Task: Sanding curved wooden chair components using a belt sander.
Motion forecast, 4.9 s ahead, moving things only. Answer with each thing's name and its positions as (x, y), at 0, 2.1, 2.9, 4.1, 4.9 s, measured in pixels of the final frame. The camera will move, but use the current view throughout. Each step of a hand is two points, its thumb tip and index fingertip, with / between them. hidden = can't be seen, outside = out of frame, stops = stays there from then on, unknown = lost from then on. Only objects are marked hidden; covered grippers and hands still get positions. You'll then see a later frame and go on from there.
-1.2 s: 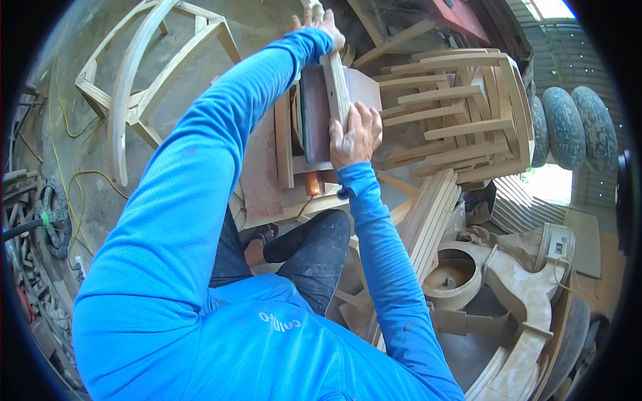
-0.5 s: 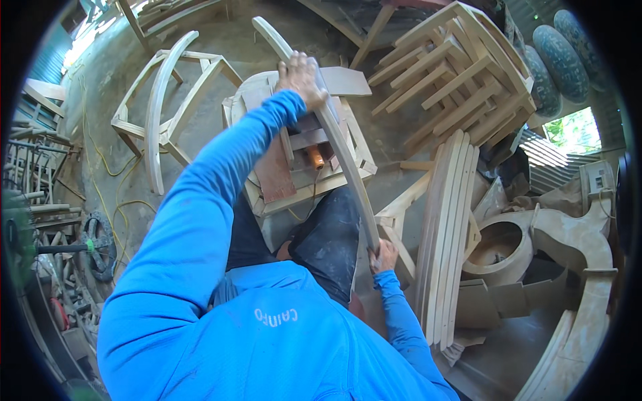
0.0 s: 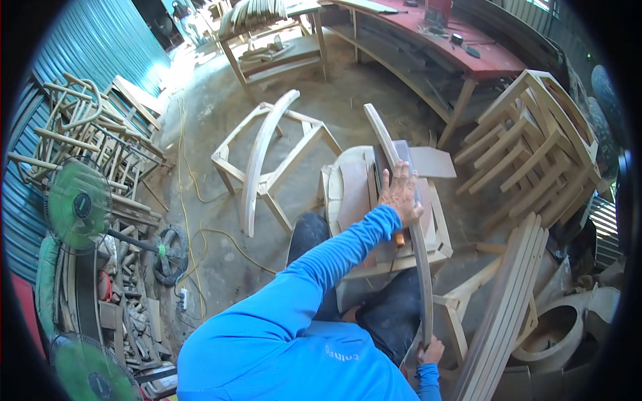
long curved wooden chair piece: (412, 219) (434, 282) (434, 280) (432, 245) (425, 259)
left hand: (417, 206)/(412, 172) (429, 221)/(415, 190) (428, 224)/(418, 191) (419, 183)/(410, 156) (421, 211)/(413, 180)
right hand: (420, 345)/(429, 337) outside outside unknown

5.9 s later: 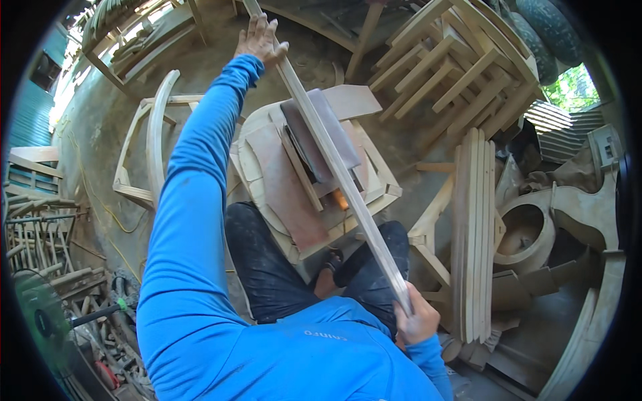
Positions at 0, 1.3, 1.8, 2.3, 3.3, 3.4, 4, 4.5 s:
long curved wooden chair piece: (307, 108) (439, 211) (427, 212) (368, 190) (372, 213) (369, 206) (307, 102) (290, 85)
left hand: (282, 45)/(273, 21) (401, 171)/(370, 144) (398, 172)/(370, 144) (346, 142)/(327, 112) (364, 168)/(341, 130) (360, 160)/(338, 124) (307, 79)/(291, 49) (299, 77)/(275, 46)

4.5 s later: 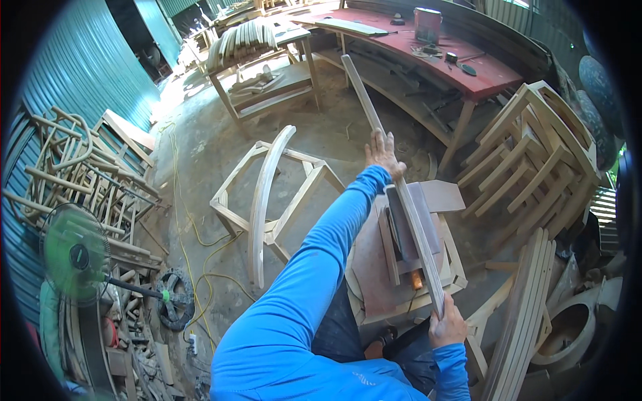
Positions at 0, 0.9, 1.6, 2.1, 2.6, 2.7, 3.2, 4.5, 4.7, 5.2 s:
long curved wooden chair piece: (396, 172) (401, 184) (400, 160) (389, 146) (413, 207) (420, 223) (422, 232) (402, 155) (404, 149) (398, 145)
left hand: (402, 165)/(386, 134) (414, 193)/(403, 163) (396, 134)/(385, 106) (390, 129)/(369, 106) (410, 179)/(393, 152) (420, 193)/(404, 165) (421, 205)/(402, 173) (407, 132)/(377, 114) (407, 124)/(381, 110) (394, 130)/(371, 118)
right hand: (436, 315)/(446, 294) (444, 346)/(454, 325) (428, 273)/(438, 254) (414, 225)/(423, 208) (452, 359)/(463, 341) (458, 385)/(470, 366) (455, 398)/(467, 379) (421, 228)/(430, 211) (417, 205)/(427, 190) (414, 191)/(424, 180)

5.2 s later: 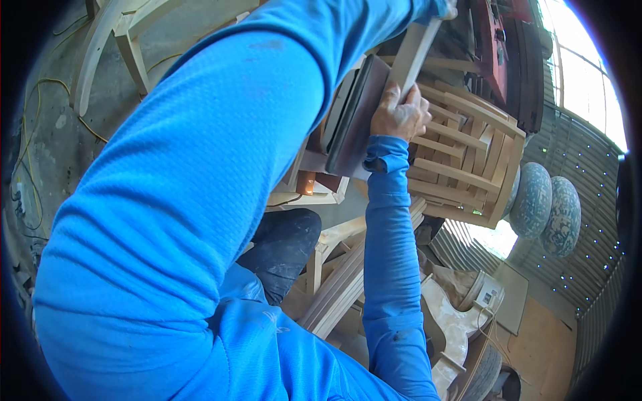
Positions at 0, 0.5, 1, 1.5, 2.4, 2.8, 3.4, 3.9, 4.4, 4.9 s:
long curved wooden chair piece: (423, 28) (390, 93) (384, 99) (427, 14) (384, 123) (366, 176) (396, 80) (412, 22) (433, 24) (400, 100)
left hand: (431, 12)/outside (404, 74)/(406, 31) (397, 96)/(395, 47) (313, 39)/(297, 9) (421, 79)/(446, 43) (384, 122)/(403, 83) (432, 17)/outside outside outside (412, 64)/(419, 25)
right hand: (392, 86)/(410, 85) (345, 190)/(366, 178) (341, 210)/(362, 194) (397, 79)/(412, 77) (322, 268)/(340, 255) (320, 342)/(336, 328) (345, 238)/(368, 222) (374, 105)/(400, 97) (378, 90)/(408, 86) (328, 219)/(358, 209)

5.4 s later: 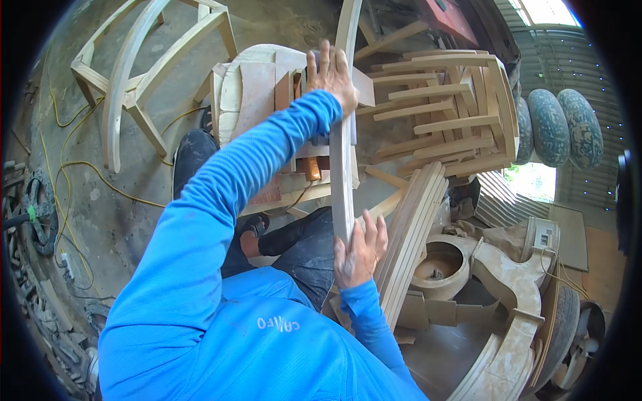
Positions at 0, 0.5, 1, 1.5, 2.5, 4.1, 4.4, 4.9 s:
long curved wooden chair piece: (340, 105) (343, 28) (338, 17) (347, 71) (346, 122) (399, 270) (363, 199) (347, 98)
left hand: (351, 88)/(337, 50) outside outside (352, 39)/(349, 4) (350, 67)/(350, 32) (374, 169)/(362, 126) (354, 114)/(347, 75) (349, 33)/(351, 3)
right hand: (339, 242)/(356, 221) (338, 110)/(357, 93) (332, 107)/(353, 88) (347, 224)/(365, 200) (364, 320)/(381, 298) unknown

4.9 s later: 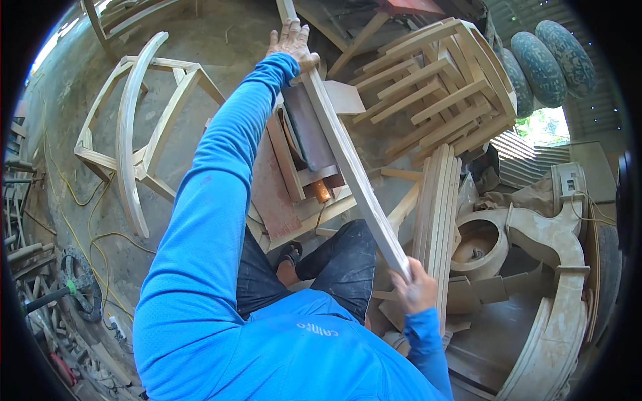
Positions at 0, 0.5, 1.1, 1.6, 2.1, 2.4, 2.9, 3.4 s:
long curved wooden chair piece: (329, 118) (303, 73) (363, 208) (329, 144) (253, 169) (324, 188) (357, 199) (342, 198)
left hand: (313, 55)/(304, 26) (311, 61)/(299, 29) (353, 173)/(346, 135) (327, 120)/(311, 83) (228, 144)/(268, 133) (267, 131)/(309, 125) (366, 203)/(361, 189) (351, 174)/(349, 178)
right hand: (395, 273)/(407, 260) (345, 182)/(358, 168) (432, 358)/(440, 338) (392, 299)/(400, 281) (366, 303)/(368, 278) (385, 291)/(382, 271) (383, 289)/(392, 273) (391, 293)/(397, 287)

